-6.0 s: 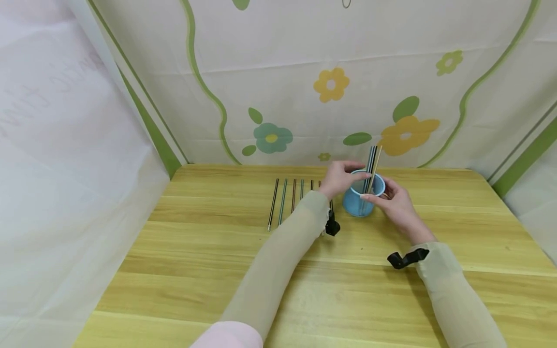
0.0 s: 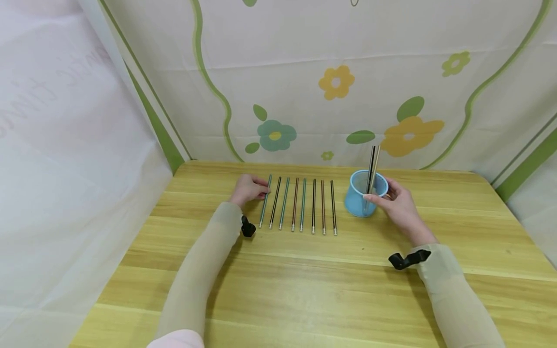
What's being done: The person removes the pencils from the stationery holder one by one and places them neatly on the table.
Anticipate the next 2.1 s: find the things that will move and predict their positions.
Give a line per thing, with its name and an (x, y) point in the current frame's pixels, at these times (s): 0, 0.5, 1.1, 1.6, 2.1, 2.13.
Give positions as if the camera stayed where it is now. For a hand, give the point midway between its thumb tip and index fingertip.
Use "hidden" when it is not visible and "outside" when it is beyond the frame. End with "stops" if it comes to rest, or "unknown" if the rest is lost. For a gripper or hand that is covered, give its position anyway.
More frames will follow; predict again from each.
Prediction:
left hand: (269, 188) (269, 189) (268, 189) (267, 187) (279, 171) (279, 171)

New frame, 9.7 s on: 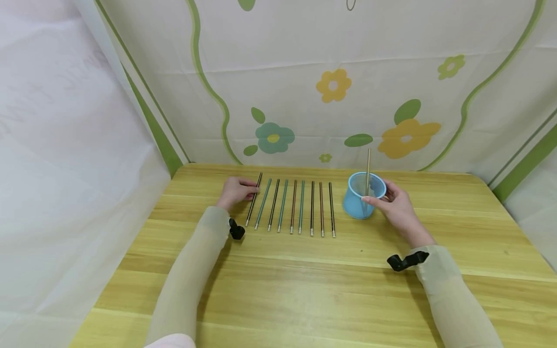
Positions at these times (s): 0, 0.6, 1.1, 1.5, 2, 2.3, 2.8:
left hand: (257, 188) (257, 190) (258, 191) (258, 190) (258, 187) (269, 180) (303, 175)

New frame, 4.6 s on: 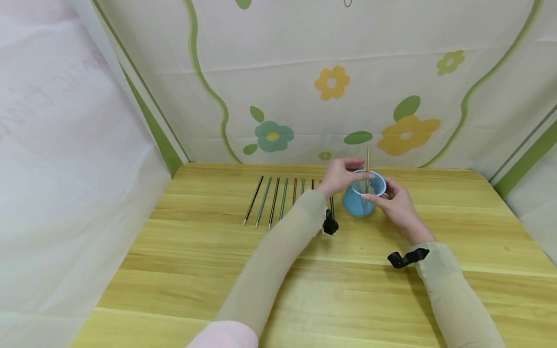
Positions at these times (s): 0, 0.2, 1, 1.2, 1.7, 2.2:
yellow striped pencil: (366, 180) (366, 180) (366, 179) (367, 179) (364, 177) (362, 169)
left hand: (371, 168) (373, 169) (373, 169) (373, 169) (369, 166) (367, 156)

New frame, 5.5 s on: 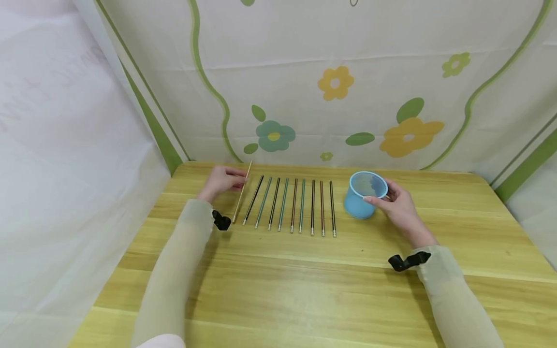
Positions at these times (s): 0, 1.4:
left hand: (245, 177) (247, 189)

